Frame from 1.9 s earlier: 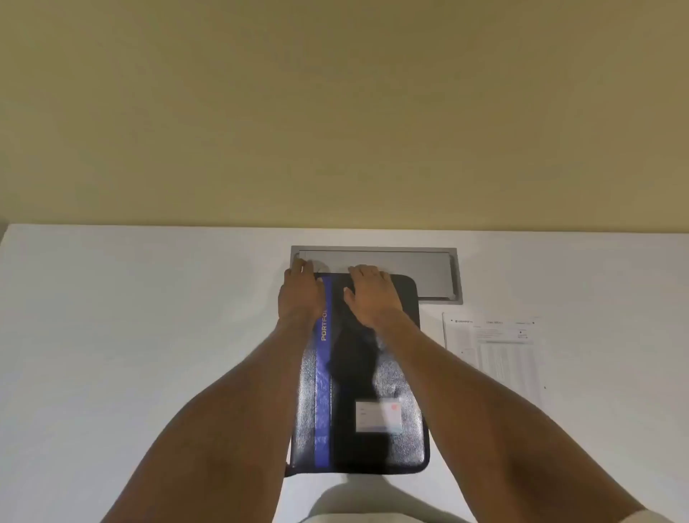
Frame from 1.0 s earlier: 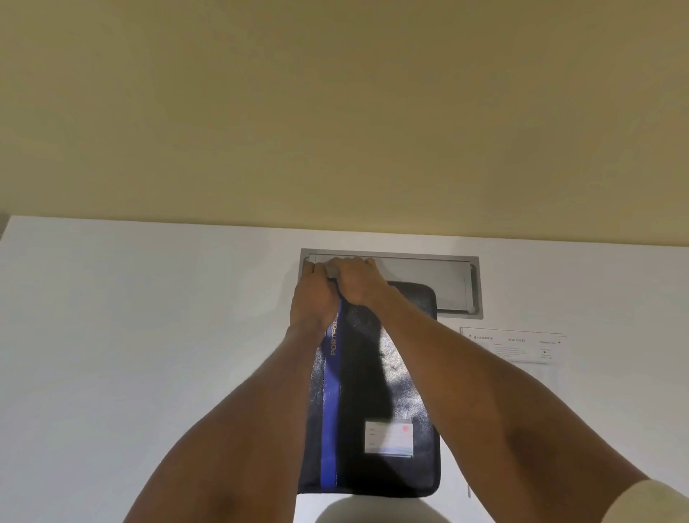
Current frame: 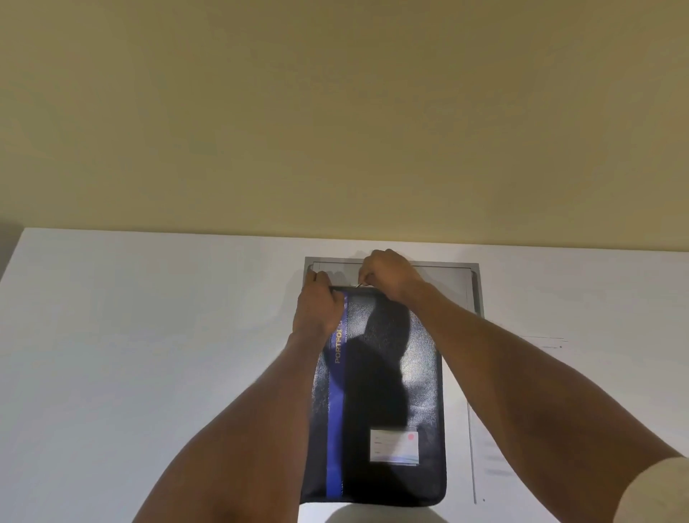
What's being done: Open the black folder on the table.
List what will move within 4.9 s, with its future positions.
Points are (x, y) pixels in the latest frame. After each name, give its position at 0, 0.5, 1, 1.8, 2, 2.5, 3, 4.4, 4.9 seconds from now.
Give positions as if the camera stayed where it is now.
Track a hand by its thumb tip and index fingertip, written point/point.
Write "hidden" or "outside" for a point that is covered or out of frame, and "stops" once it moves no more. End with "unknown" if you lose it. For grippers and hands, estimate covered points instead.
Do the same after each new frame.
left hand: (330, 290)/(328, 290) (343, 293)/(328, 289) (344, 292)/(329, 290) (371, 325)/(360, 291) (407, 392)/(397, 342) (415, 508)/(425, 437) (415, 500)/(414, 445) (404, 521)/(426, 488) outside/(424, 494)
right hand: (370, 279)/(362, 283) (425, 282)/(416, 287) (452, 324)/(445, 325) (456, 363)/(446, 363) (457, 366)/(449, 368) (462, 375)/(449, 372) (461, 442)/(451, 443) unknown

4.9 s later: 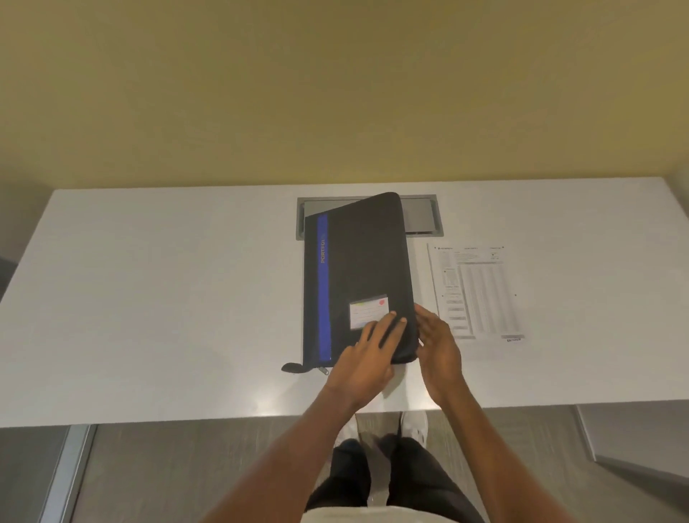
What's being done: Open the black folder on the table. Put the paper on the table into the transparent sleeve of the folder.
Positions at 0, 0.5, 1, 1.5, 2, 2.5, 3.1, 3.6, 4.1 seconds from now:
black zippered portfolio folder: (358, 281) (345, 287) (304, 291) (301, 295) (299, 297) (305, 295) stops
left hand: (385, 361)/(399, 320) (334, 266)/(325, 233) (219, 267)/(216, 244) (222, 317)/(201, 298) (222, 318)/(210, 307) (353, 286)/(335, 263) (455, 299)/(434, 275) (455, 284)/(431, 281) (450, 288)/(453, 281)

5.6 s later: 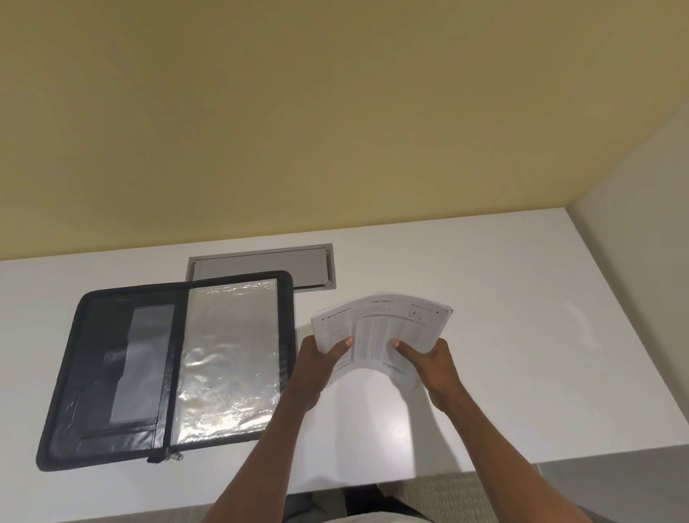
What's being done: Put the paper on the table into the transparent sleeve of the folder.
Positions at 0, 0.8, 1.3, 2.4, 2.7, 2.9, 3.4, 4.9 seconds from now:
printed white paper sheets: (379, 336) (342, 336) (287, 323) (277, 313) (281, 310) (282, 309) (284, 307) (203, 252)
left hand: (352, 337)/(347, 319) (323, 346)/(322, 328) (199, 304)/(201, 294) (198, 312)/(202, 308) (195, 308)/(199, 307) (198, 309)/(201, 305) (195, 315)/(196, 314) (233, 314)/(237, 315)
right hand: (394, 342)/(396, 332) (373, 338)/(368, 332) (304, 318)/(303, 308) (287, 312)/(286, 310) (291, 306)/(289, 306) (292, 306)/(290, 305) (294, 304)/(294, 304) (225, 240)/(222, 236)

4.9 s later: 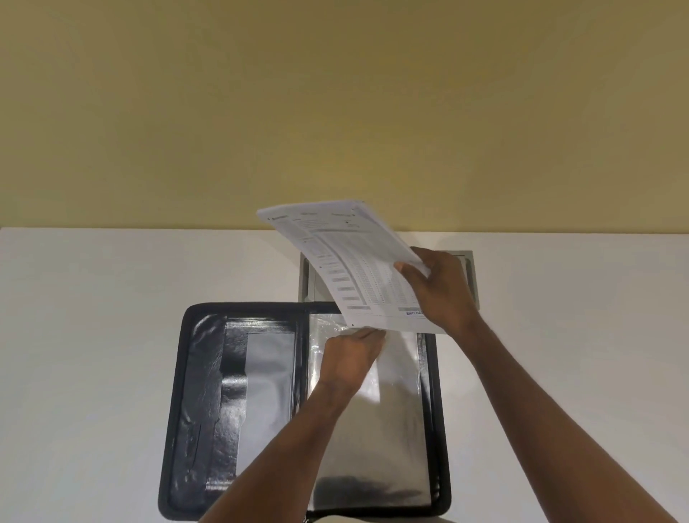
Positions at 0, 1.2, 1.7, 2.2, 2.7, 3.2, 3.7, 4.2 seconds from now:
printed white paper sheets: (357, 267) (342, 265) (345, 268) (355, 299) (357, 304) (358, 319) (358, 348) (358, 371)
left hand: (376, 339)/(378, 338) (404, 362)/(405, 361) (408, 351)/(412, 344) (406, 343)/(411, 338) (413, 317)/(412, 326) (411, 313)/(413, 319) stops
right hand: (402, 263)/(394, 254) (373, 270)/(372, 260) (375, 272)/(374, 263) (381, 303)/(381, 297) (400, 287)/(398, 287) (400, 280)/(404, 280) (400, 298)/(402, 291) (397, 300)/(398, 303)

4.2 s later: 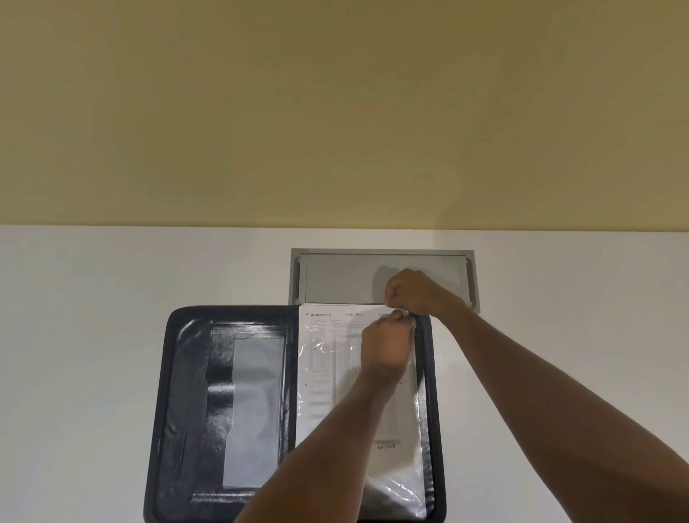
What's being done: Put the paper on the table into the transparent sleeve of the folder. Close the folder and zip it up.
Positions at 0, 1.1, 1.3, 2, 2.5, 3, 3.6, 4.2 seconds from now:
black zippered portfolio folder: (293, 411) (293, 411) (293, 411) (293, 411) (293, 411) (293, 411) (296, 415) (297, 438)
printed white paper sheets: (351, 377) (361, 425) stops
left hand: (410, 320)/(408, 325) (354, 333)/(354, 322) (340, 334)/(341, 322) (336, 320)/(333, 326) (343, 315)/(340, 304) (238, 362)/(221, 337) (199, 387)/(180, 372) (155, 374)/(155, 374)
right hand: (393, 304)/(394, 307) (394, 329)/(407, 332) (402, 331)/(406, 332) (410, 330)/(403, 333) (432, 331)/(426, 309) (344, 439)/(342, 399) (420, 448)/(425, 405) (410, 441)/(417, 402)

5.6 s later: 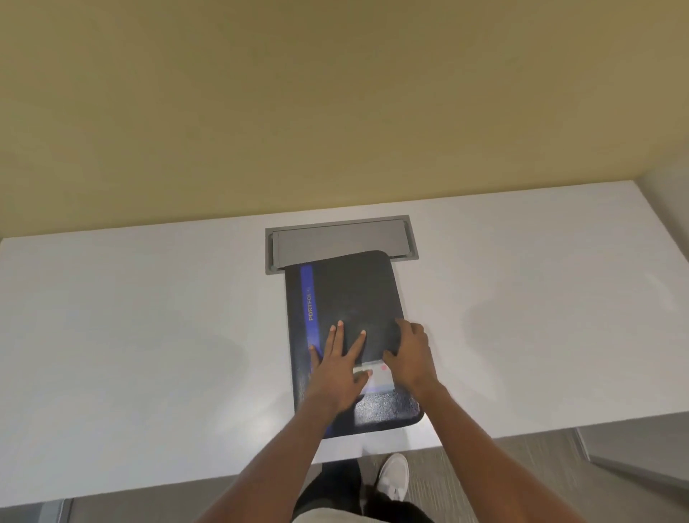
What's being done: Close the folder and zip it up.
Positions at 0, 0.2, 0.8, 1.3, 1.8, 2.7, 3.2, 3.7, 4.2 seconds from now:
left hand: (366, 367)/(360, 328) (372, 367)/(362, 330) (339, 399)/(327, 363) (297, 463)/(297, 447) (291, 452)/(301, 457) (281, 455)/(289, 455) (387, 432)/(358, 368) (389, 428)/(365, 363) (379, 430)/(357, 373)
right hand: (388, 353)/(398, 321) (384, 362)/(393, 331) (347, 404)/(354, 362) (309, 455)/(314, 442) (309, 448)/(312, 449) (408, 432)/(410, 444) (417, 425)/(418, 440) (430, 419)/(429, 426) (422, 363)/(424, 361)

